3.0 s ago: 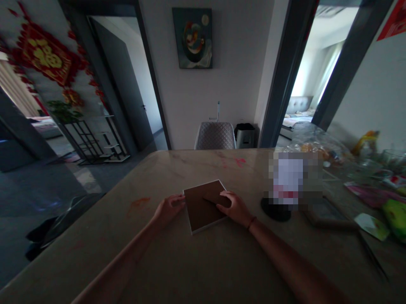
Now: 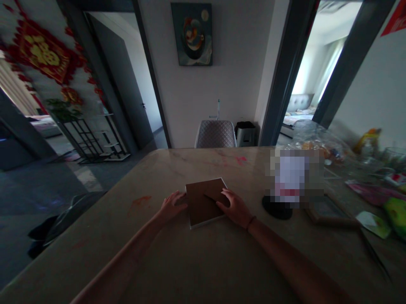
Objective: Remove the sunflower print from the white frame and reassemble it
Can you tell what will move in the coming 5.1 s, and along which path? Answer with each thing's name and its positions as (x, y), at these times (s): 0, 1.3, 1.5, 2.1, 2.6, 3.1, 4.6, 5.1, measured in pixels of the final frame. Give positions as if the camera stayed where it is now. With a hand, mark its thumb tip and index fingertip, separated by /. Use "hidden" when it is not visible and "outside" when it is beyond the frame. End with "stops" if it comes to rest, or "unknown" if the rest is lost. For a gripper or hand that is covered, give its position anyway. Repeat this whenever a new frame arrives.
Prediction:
brown backing board: (207, 201) (207, 199) (208, 199) (206, 201) (201, 203) (187, 200) hidden (161, 209)
left hand: (185, 204)/(185, 195) (191, 216)/(187, 194) (190, 215)/(187, 194) (184, 201)/(188, 197) (183, 197)/(180, 201) (172, 193)/(172, 196) unknown
right hand: (217, 203)/(219, 192) (218, 202)/(221, 192) (218, 200)/(220, 190) (215, 203)/(219, 193) (223, 196)/(221, 191) (230, 196)/(224, 192) (232, 197)/(230, 193) (225, 198)/(229, 193)

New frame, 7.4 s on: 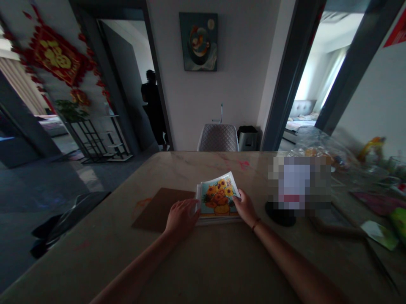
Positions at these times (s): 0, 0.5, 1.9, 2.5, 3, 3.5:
sunflower print: (218, 196) (216, 195) (206, 184) (218, 185) (212, 187) (223, 189)
left hand: (199, 209)/(199, 202) (197, 204)/(199, 198) (194, 202)/(194, 201) (203, 217)/(204, 200) (189, 198)/(190, 198) (199, 209)/(200, 202)
right hand: (233, 195)/(231, 192) (231, 196)/(230, 193) (221, 197)/(222, 188) (223, 196)/(220, 199) (228, 192)/(227, 192) (242, 187)/(239, 187)

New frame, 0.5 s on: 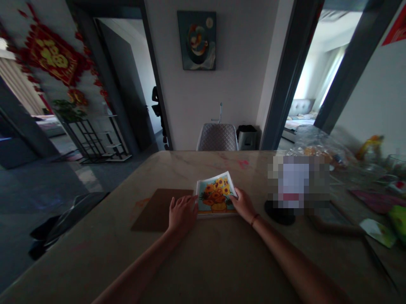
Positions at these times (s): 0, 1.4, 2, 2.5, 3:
sunflower print: (216, 194) (206, 184) (217, 184) (212, 186) (223, 188)
left hand: (196, 204)/(198, 197) (193, 202)/(193, 201) (203, 217)/(204, 200) (189, 198)/(189, 198) (199, 208)/(200, 202)
right hand: (231, 196)/(229, 193) (221, 196)/(221, 187) (223, 195)/(219, 199) (228, 192)/(226, 192) (242, 186)/(238, 186)

